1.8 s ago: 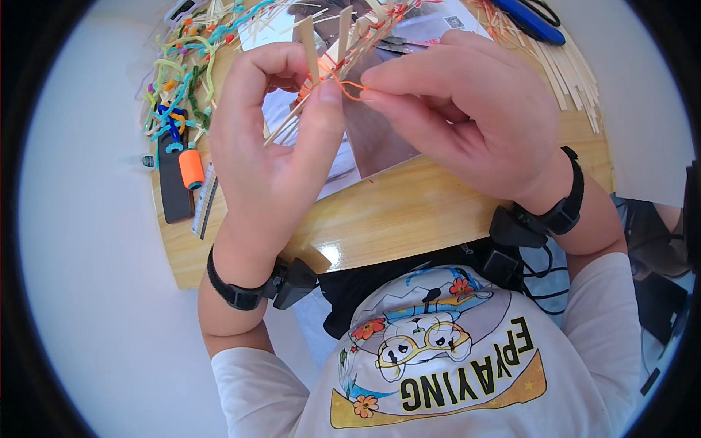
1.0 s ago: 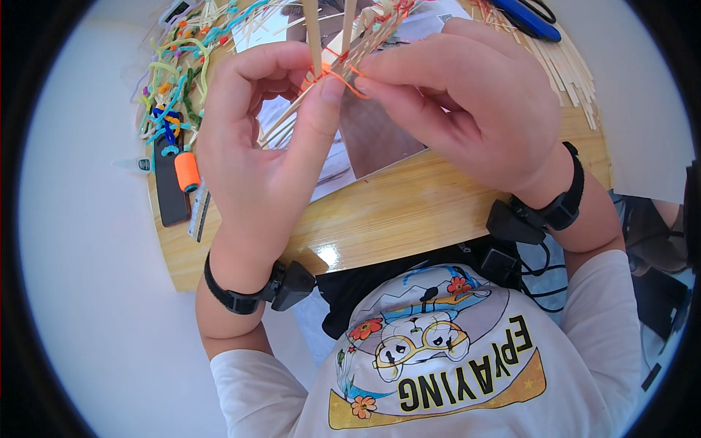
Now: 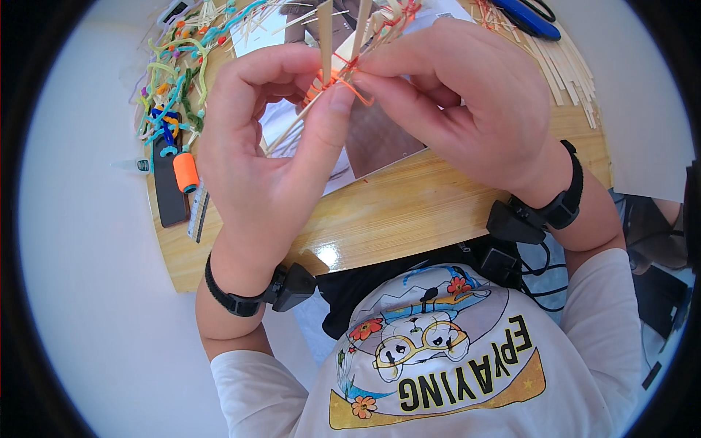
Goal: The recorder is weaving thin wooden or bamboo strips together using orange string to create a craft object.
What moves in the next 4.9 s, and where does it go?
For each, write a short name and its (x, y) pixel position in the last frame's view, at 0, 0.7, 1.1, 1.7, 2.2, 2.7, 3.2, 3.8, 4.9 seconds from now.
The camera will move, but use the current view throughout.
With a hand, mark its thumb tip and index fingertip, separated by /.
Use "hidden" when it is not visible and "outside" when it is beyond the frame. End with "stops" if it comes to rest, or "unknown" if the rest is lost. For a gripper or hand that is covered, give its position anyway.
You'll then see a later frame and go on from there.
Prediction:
woven bamboo lattice: (356, 46) (350, 62) (356, 69) (344, 51) (338, 45) (348, 51) (324, 45) (301, 46) (318, 41)
orange string: (356, 90) (359, 104) (360, 107) (369, 98) (382, 97) (364, 93) (399, 121) (394, 122) (374, 60)
left hand: (329, 98)/(307, 57) (321, 104)/(312, 73) (320, 117)/(308, 82) (337, 122)/(325, 84) (344, 119)/(334, 85) (337, 100)/(311, 50) (355, 116)/(353, 78) (353, 122)/(339, 83) (237, 43)/(293, 42)
right hand: (377, 82)/(374, 67) (382, 82)/(376, 69) (399, 88)/(403, 74) (389, 99)/(404, 83) (392, 89)/(396, 77) (386, 71)/(367, 67) (395, 83)/(377, 63) (396, 79)/(370, 56) (401, 35)/(398, 32)

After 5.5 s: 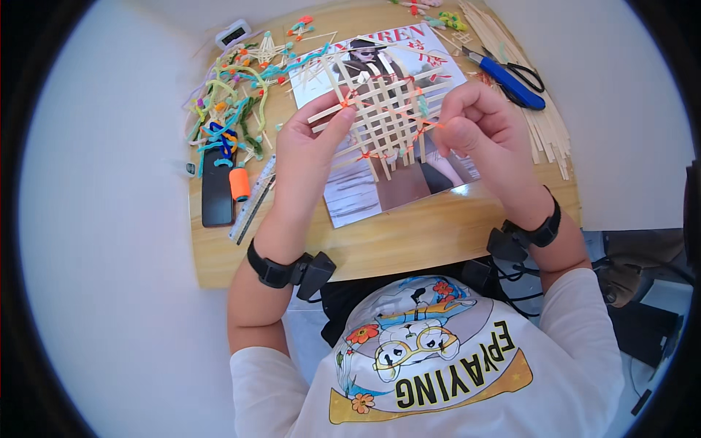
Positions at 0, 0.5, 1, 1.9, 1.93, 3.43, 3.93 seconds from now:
woven bamboo lattice: (383, 115) (395, 140) (398, 147) (389, 142) (390, 141) (367, 102) (372, 101)
orange string: (425, 126) (421, 121) (418, 129) (403, 132) (404, 131) (390, 142) (388, 145)
left hand: (350, 110)/(344, 94) (360, 124)/(356, 118) (372, 132)/(367, 126) (366, 121)/(355, 111) (366, 121)/(355, 112) (336, 110)/(325, 96) (338, 118)/(327, 105)
right hand: (450, 127)/(444, 118) (440, 118)/(435, 114) (437, 128)/(433, 124) (419, 133)/(416, 132) (419, 132)/(417, 131) (430, 174)/(427, 178) (415, 176)/(415, 173)

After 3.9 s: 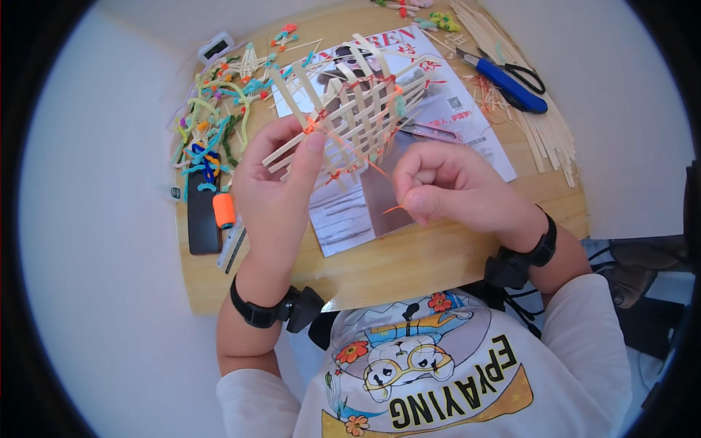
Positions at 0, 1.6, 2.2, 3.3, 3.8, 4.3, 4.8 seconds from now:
woven bamboo lattice: (356, 115) (366, 133) (357, 120) (345, 118) (341, 117) (346, 125) (348, 123)
orange string: (375, 166) (380, 180) (362, 202) (340, 138) (340, 143) (337, 147) (338, 150)
left hand: (317, 137)/(305, 122) (326, 138)/(310, 120) (333, 146)/(311, 118) (331, 146)/(312, 124) (333, 149)/(318, 126) (341, 157)/(318, 138) (342, 161)/(322, 142)
right hand: (407, 202)/(407, 198) (408, 210)/(406, 209) (401, 304)/(399, 296) (363, 157)/(360, 144) (366, 151)/(363, 139) (361, 149)/(364, 127) (370, 151)/(363, 127)

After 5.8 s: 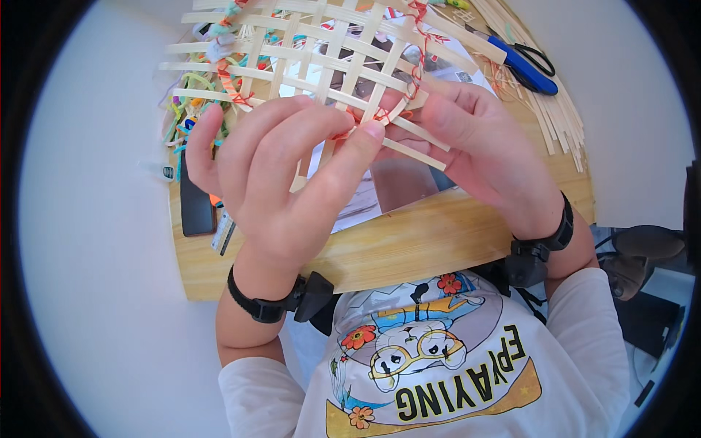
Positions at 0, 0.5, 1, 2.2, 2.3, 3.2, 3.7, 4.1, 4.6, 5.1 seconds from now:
woven bamboo lattice: (318, 55) (348, 38) (324, 58) (335, 57) (339, 62) (339, 171) (327, 185) (371, 152) (404, 92) (412, 99)
orange string: (353, 123) (385, 102) (368, 115) (353, 123) (340, 128) (341, 141) (352, 142) (419, 71) (442, 92) (482, 112)
left hand: (342, 133)/(371, 133) (363, 141)/(367, 102) (344, 125)/(350, 113) (339, 134)/(334, 125) (316, 130)/(324, 126) (313, 101)/(327, 98) (341, 96)/(344, 93) (412, 200)/(369, 108) (391, 115)/(388, 83) (375, 131)/(380, 109)
right hand: (443, 81)/(372, 89) (422, 85)/(385, 72) (389, 127)/(378, 102) (399, 101)/(388, 90) (397, 95)/(386, 88) (377, 148)/(362, 128) (353, 166)/(344, 163) (406, 88)/(387, 96) (500, 57)/(471, 53) (526, 78)/(514, 68)

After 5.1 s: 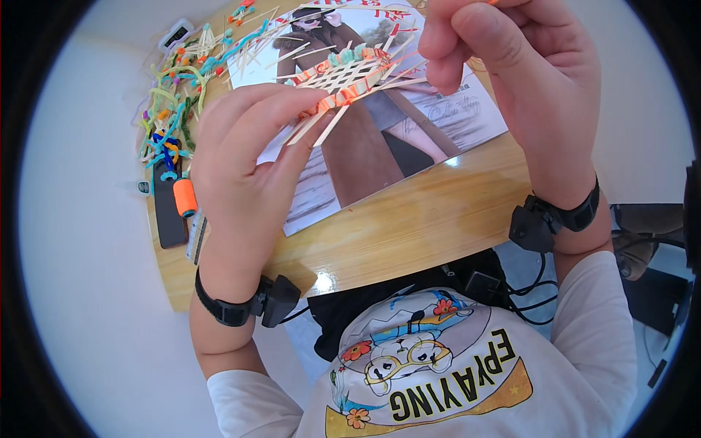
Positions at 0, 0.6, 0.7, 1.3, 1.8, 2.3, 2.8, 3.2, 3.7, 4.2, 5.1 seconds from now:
woven bamboo lattice: (345, 77) (341, 71) (338, 73) (335, 100) (311, 77) (287, 65) (310, 59) (343, 75) (354, 85) (350, 74) (350, 83)
orange string: (411, 68) (517, 40) (475, 72) (352, 124) (321, 76) (320, 64) (331, 88) (342, 108) (327, 140) (341, 111) (343, 110)
left hand: (310, 119)/(306, 94) (311, 107)/(301, 84) (313, 109)/(306, 79) (301, 120)/(286, 82) (265, 92)/(247, 63) (247, 83)/(230, 60) (276, 104)/(256, 75) (313, 119)/(294, 86) (315, 126)/(299, 95) (324, 124)/(304, 92) (327, 125)/(316, 95)
right hand: (460, 11)/(443, 5) (457, 81)/(431, 54) (436, 117)/(411, 107) (373, 156)/(359, 161) (388, 88)/(354, 92) (425, 83)/(381, 93) (394, 110)/(378, 113) (373, 124)/(368, 138) (344, 195)/(342, 210) (374, 113)/(357, 140) (369, 112)/(352, 137)

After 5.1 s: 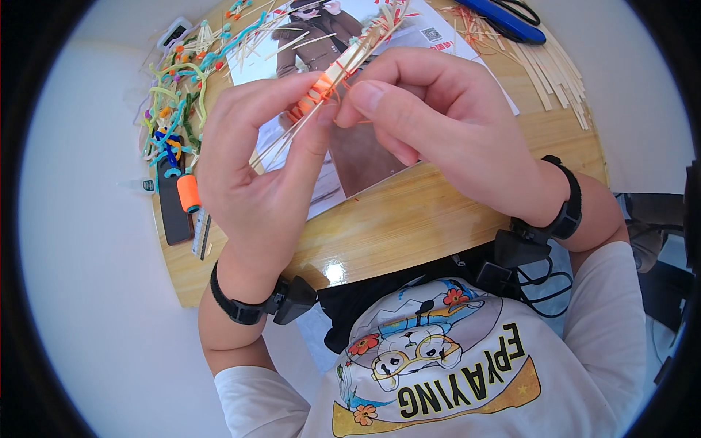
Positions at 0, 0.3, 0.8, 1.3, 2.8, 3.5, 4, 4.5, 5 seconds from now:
woven bamboo lattice: (345, 66) (344, 65) (310, 42) (306, 42) (306, 105) (308, 132) (328, 104) (336, 86) (320, 78)
orange string: (338, 93) (338, 95) (329, 90) (356, 93) (305, 110) (321, 108) (369, 62) (391, 48) (464, 104)
left hand: (324, 111)/(310, 79) (324, 114)/(310, 81) (289, 112)/(303, 83) (293, 112)/(318, 83) (256, 83)/(274, 85) (280, 94)/(294, 92) (369, 170)/(332, 85) (327, 117)/(322, 92) (315, 107)/(308, 77)
right hand: (366, 94)/(350, 121) (364, 97)/(349, 118) (364, 100)/(328, 95) (368, 46)/(355, 126) (349, 78)/(347, 100) (334, 118)/(319, 117) (368, 57)/(351, 60) (402, 12)/(381, 14) (419, 33)/(393, 13)

